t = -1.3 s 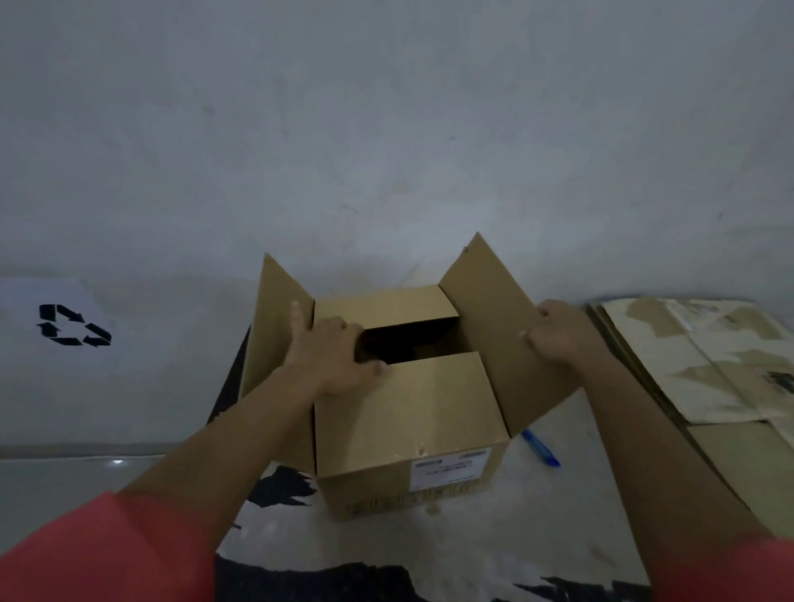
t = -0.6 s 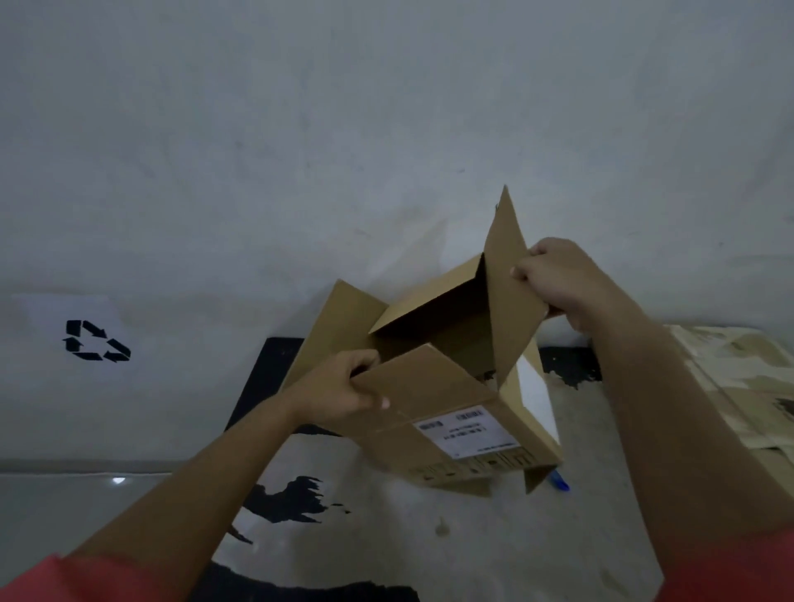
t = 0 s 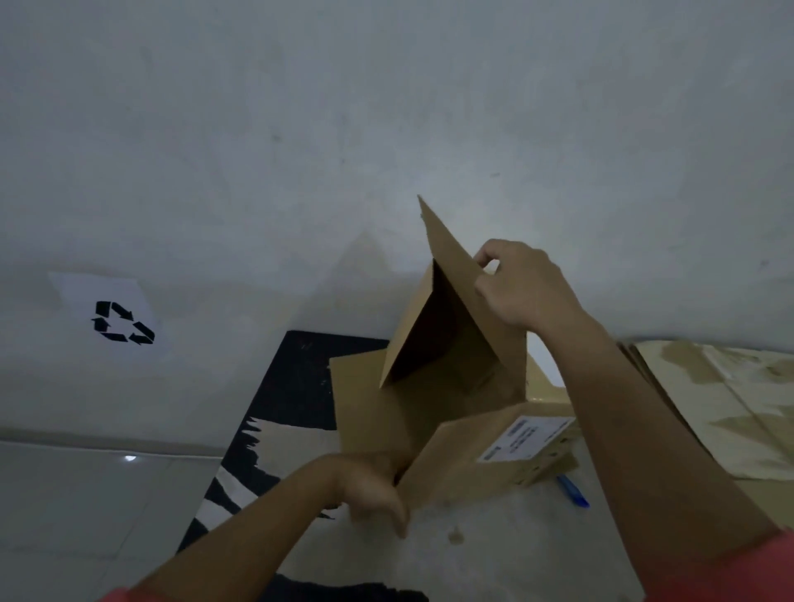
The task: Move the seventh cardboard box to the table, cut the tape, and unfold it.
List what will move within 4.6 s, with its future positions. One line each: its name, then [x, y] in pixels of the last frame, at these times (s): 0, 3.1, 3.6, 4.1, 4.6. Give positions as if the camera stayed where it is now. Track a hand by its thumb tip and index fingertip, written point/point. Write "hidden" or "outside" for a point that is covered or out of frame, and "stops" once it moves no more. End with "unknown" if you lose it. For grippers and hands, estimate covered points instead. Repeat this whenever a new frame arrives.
brown PICO cardboard box: [462, 391] [455, 392] [461, 387] [470, 367] [437, 381]
left hand: [417, 524]/[426, 477] [539, 436]/[486, 354] [549, 447]/[501, 353] [574, 421]/[540, 338] [544, 440]/[498, 368]
right hand: [480, 273]/[470, 268] [598, 455]/[568, 458] [628, 422]/[570, 398] unknown

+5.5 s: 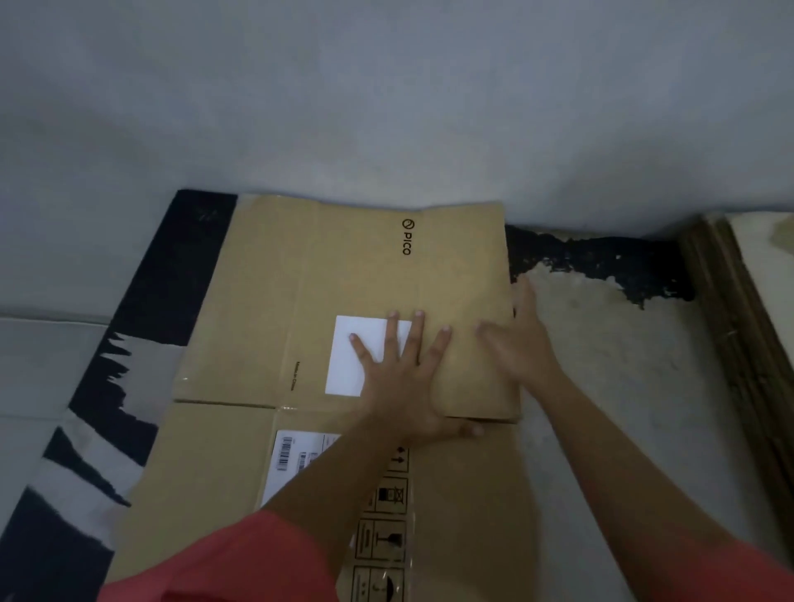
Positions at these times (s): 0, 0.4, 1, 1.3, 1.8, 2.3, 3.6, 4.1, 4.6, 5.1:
brown PICO cardboard box: [347, 407] [344, 409] [353, 415] [348, 418] [412, 425] outside outside outside outside outside
stack of flattened cardboard boxes: [757, 348] [757, 348] [757, 348] [757, 348] [757, 348] [757, 348] hidden outside hidden hidden
left hand: [485, 428]/[446, 319] [399, 380]/[413, 343] [289, 388]/[176, 357] [272, 381]/[177, 353] [305, 379]/[206, 333] [767, 535]/[564, 427] outside/[764, 361] outside/[766, 394] outside/[756, 401] outside/[754, 407]
right hand: [479, 322]/[513, 275] [471, 385]/[526, 371] [465, 385]/[497, 383] [471, 374]/[511, 366] [584, 364]/[633, 339] outside outside outside outside outside

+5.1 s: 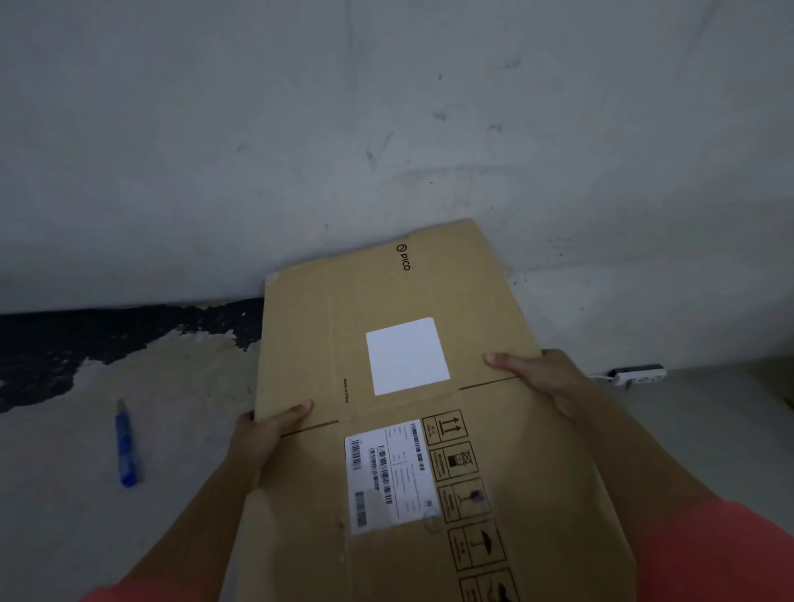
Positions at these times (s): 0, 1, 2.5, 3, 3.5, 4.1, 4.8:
brown PICO cardboard box: [403, 407] [310, 380] [278, 275] outside outside outside outside
stack of flattened cardboard boxes: hidden [467, 189] [214, 40] outside hidden hidden hidden
left hand: [315, 404]/[283, 412] [217, 274]/[237, 100] [128, 190]/[103, 68] outside unknown
right hand: [485, 357]/[507, 363] [240, 293]/[268, 187] [307, 168]/[338, 58] outside outside unknown

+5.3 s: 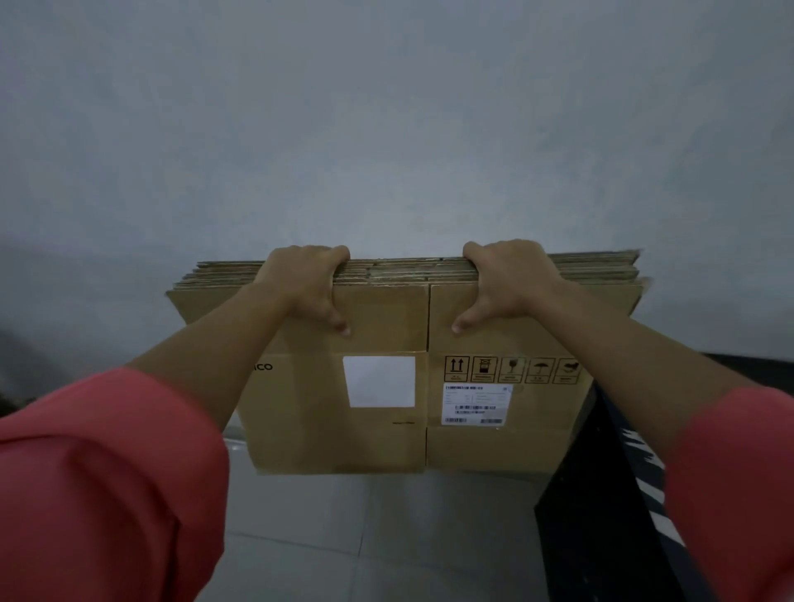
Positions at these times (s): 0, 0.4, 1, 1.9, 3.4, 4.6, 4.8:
brown PICO cardboard box: [422, 375] [340, 432] [351, 514] [382, 533] [351, 542] [409, 565] [407, 564]
stack of flattened cardboard boxes: [409, 271] [352, 354] [363, 451] [390, 476] outside outside outside
left hand: [353, 331]/[339, 271] [300, 388]/[303, 338] [320, 475]/[325, 430] [363, 490]/[352, 446] [344, 528]/[343, 532] [353, 580]/[344, 571] [357, 571]/[347, 561]
right hand: [450, 330]/[472, 269] [374, 401]/[405, 352] [377, 494]/[402, 452] [399, 512]/[417, 489] [354, 524]/[381, 513] [443, 567]/[478, 571] [443, 569]/[475, 568]

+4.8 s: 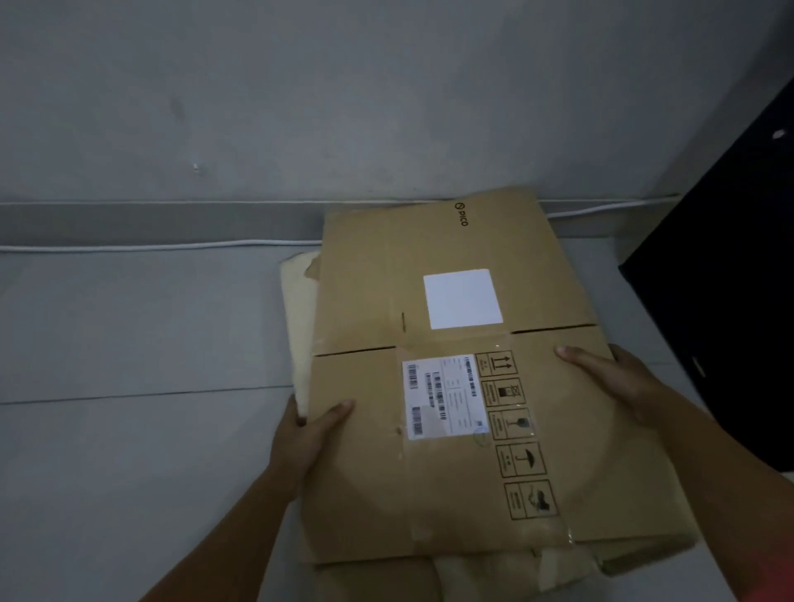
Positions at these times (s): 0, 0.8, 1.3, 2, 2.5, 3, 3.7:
brown PICO cardboard box: [462, 362] [427, 371] [447, 368] [414, 370] [410, 371] [407, 375] [402, 378]
stack of flattened cardboard boxes: [478, 573] [420, 583] [448, 574] [553, 553] [428, 582] [424, 584] [413, 583]
left hand: [355, 397]/[324, 392] [306, 357]/[292, 365] [335, 349]/[306, 360] [296, 389]/[295, 383] [316, 376]/[292, 362] [304, 372]/[271, 388] [298, 375]/[241, 380]
right hand: [555, 345]/[585, 347] [539, 345]/[523, 363] [556, 334]/[539, 343] [498, 361]/[503, 354] [497, 348]/[501, 351] [505, 361]/[507, 365] [495, 378]/[512, 368]

